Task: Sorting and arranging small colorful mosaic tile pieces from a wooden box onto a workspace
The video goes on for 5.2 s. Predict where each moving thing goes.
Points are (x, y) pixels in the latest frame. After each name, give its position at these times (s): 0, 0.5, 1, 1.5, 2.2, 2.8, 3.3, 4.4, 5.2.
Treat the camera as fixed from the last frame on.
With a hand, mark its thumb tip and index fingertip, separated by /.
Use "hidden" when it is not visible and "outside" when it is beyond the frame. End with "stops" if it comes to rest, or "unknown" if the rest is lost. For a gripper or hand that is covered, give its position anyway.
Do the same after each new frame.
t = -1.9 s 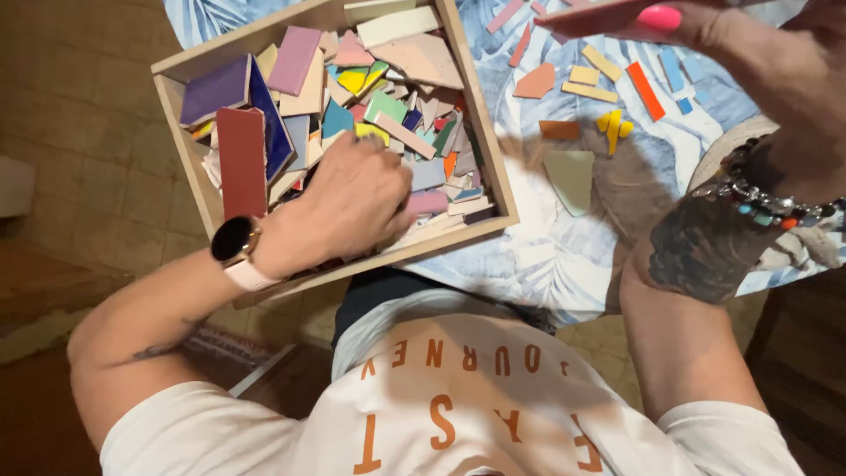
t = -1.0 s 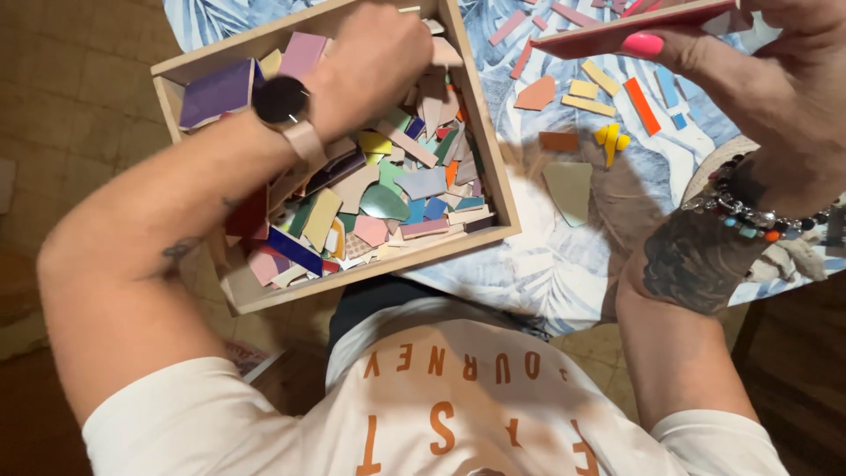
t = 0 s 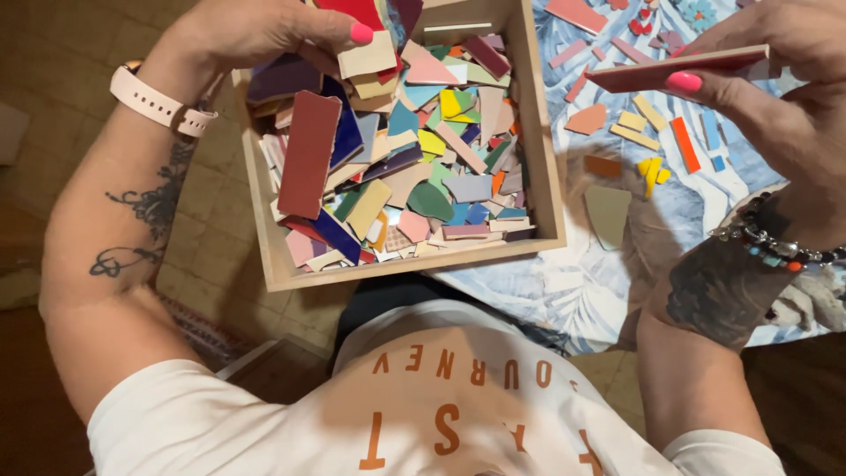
red rectangular tile: (677, 69) (661, 68) (671, 70) (661, 69) (666, 65) (677, 63) (677, 63) (807, 218) (668, 357)
dark maroon rectangular tile: hidden hidden hidden hidden hidden hidden hidden (590, 252) (677, 282)
bunch of beige and cream tile pieces: (369, 53) (293, 27) (281, 44) (270, 47) (314, 61) (326, 53) stops
left hand: (366, 41)/(372, 53) (293, 55)/(255, 40) (275, 28)/(273, 26) (269, 30)/(278, 30) (293, 109)/(320, 40) (269, 69)/(287, 47) (281, 87)/(281, 51) (528, 260)/(517, 248) (620, 289)/(614, 281)
right hand: (665, 75)/(683, 53) (656, 77)/(668, 51) (665, 80)/(682, 56) (650, 77)/(671, 56) (658, 74)/(673, 55) (671, 74)/(680, 50) (670, 70)/(682, 50) (823, 228)/(790, 188) (672, 311)/(679, 262)

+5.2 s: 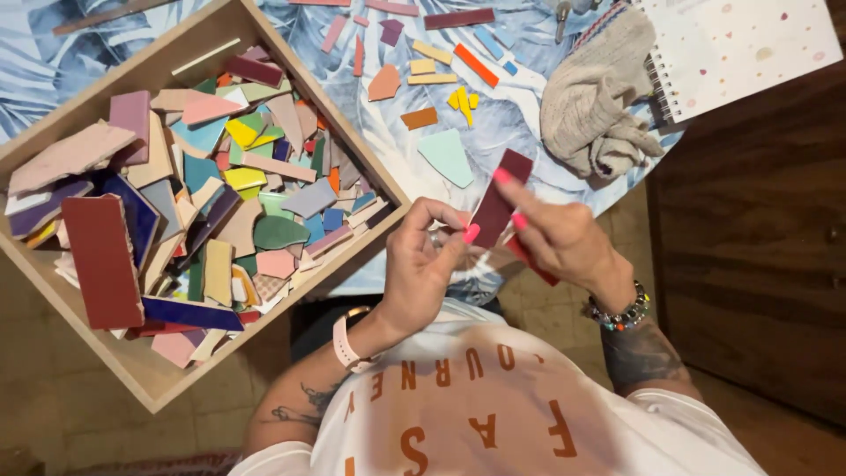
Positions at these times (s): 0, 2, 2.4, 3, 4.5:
red rectangular tile: (534, 262) (461, 189) (440, 182) hidden (331, 191)
dark maroon rectangular tile: (500, 198) (502, 125) stops
yellow rectangular tile: (245, 177) (245, 177) (245, 177) (250, 178) (411, 246)
right hand: (519, 222)/(500, 179) (470, 145)/(454, 141) (439, 135)/(426, 121) (253, 186)/(230, 162) (416, 278)/(381, 238)

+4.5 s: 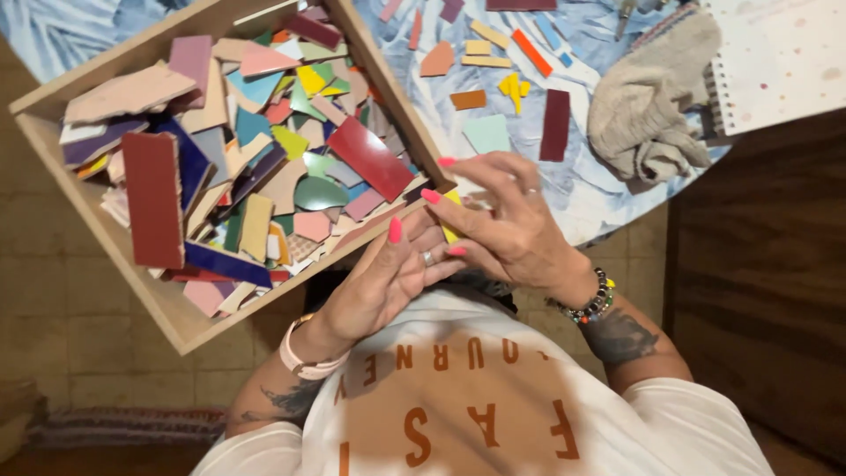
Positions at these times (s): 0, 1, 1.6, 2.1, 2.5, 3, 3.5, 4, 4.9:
yellow rectangular tile: (451, 216) (548, 121) stops
small burgundy tile: (313, 30) (313, 30) (313, 30) (313, 30) (313, 30) (313, 30) (313, 30) (323, 22) (320, 96)
left hand: (400, 227)/(453, 197) (465, 274)/(495, 239) (404, 338)/(442, 290) (269, 149)/(279, 122) (300, 70)/(293, 33) (335, 157)/(328, 83) (323, 206)/(300, 216) (335, 73)/(329, 15) (339, 180)/(347, 116)
right hand: (457, 244)/(428, 200) (574, 117)/(578, 98) (511, 132)/(535, 81) (463, 126)/(458, 134) (462, 130)/(456, 138) (464, 130)/(458, 136) (454, 128)/(452, 134) (458, 127)/(451, 136) (452, 133)/(452, 141)

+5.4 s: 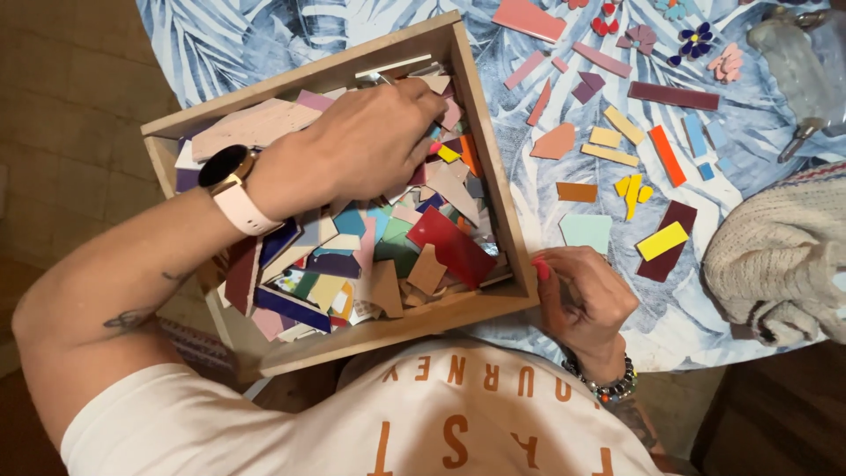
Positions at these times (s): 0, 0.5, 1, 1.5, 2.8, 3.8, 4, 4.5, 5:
mint green pentagonal tile: hidden hidden hidden hidden (456, 255) (591, 271) (591, 271) (580, 282) (551, 293)
left hand: (424, 139)/(431, 120) (428, 197)/(448, 167) (380, 253)/(388, 238) (425, 181)/(428, 160) (398, 287)/(408, 277) outside outside outside outside
right hand: (541, 261)/(542, 268) (537, 260)/(537, 267) (535, 262)/(536, 271) (535, 263)/(538, 273) (556, 274)/(553, 279) (619, 296)/(615, 266) (622, 295)/(614, 266) (590, 307)/(607, 272) (532, 309)/(589, 228)

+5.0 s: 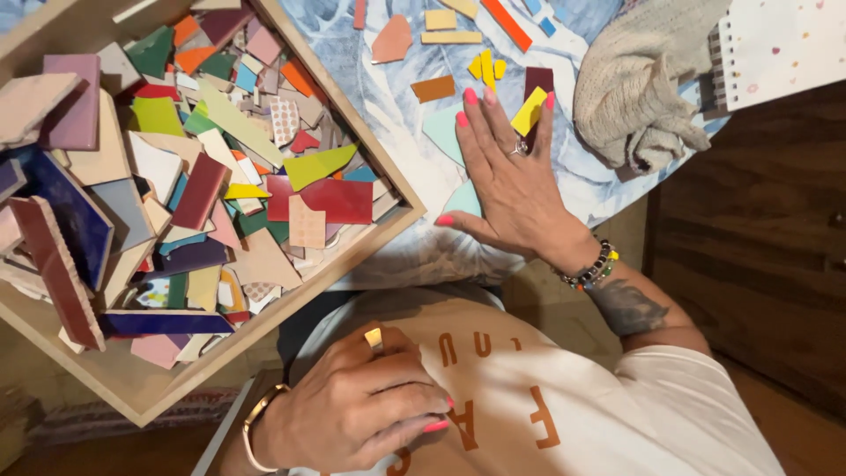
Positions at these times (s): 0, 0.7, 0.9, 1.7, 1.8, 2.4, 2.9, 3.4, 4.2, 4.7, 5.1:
mint green pentagonal tile: (461, 201) (461, 201) (461, 201) (476, 204) (478, 203) (499, 186) stops
left hand: (434, 415)/(445, 402) (452, 443)/(453, 425) (402, 443)/(405, 411) (156, 385)/(244, 365) (186, 385)/(249, 349) (175, 368)/(247, 354) (191, 362)/(253, 348) (196, 379)/(258, 368) (171, 288)/(149, 259) (292, 143)/(266, 98) (245, 118)/(242, 130)
right hand: (434, 220)/(459, 116) (450, 203)/(423, 156) (453, 210)/(433, 179) (450, 240)/(482, 199) (453, 233)/(485, 196) (489, 204)/(516, 181) (468, 204)/(518, 167) (488, 205)/(541, 183) (412, 248)/(439, 227) (393, 264)/(416, 255) (394, 261)/(416, 256)

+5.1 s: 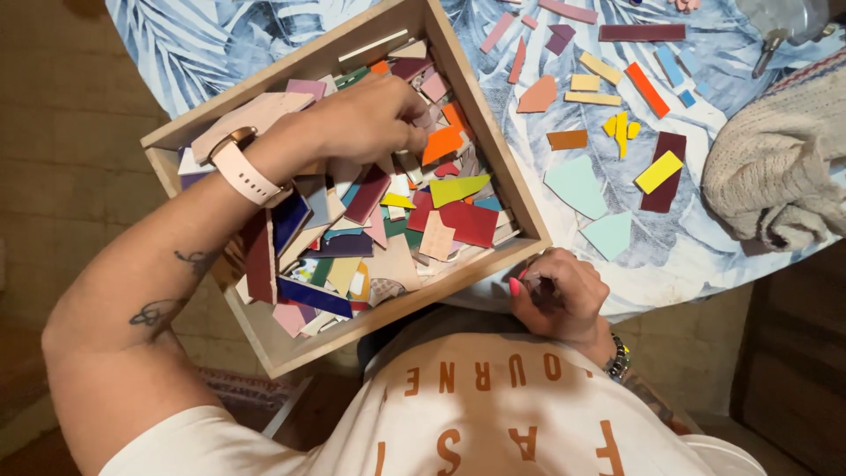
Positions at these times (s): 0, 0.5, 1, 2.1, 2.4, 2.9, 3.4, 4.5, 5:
left hand: (417, 141)/(411, 149) (417, 163)/(405, 177) (456, 154)/(435, 155) (423, 164)/(419, 133) (428, 148)/(419, 129) (431, 137)/(419, 143) (397, 263)/(410, 234) (417, 317)/(407, 298) (418, 305)/(412, 274)
right hand: (512, 280)/(532, 279) (506, 279)/(520, 282) (513, 274)/(526, 280) (516, 270)/(525, 273) (513, 269)/(522, 274) (515, 267)/(526, 275) (516, 272)/(529, 278) (455, 48)/(436, 33) (440, 150)/(360, 109)

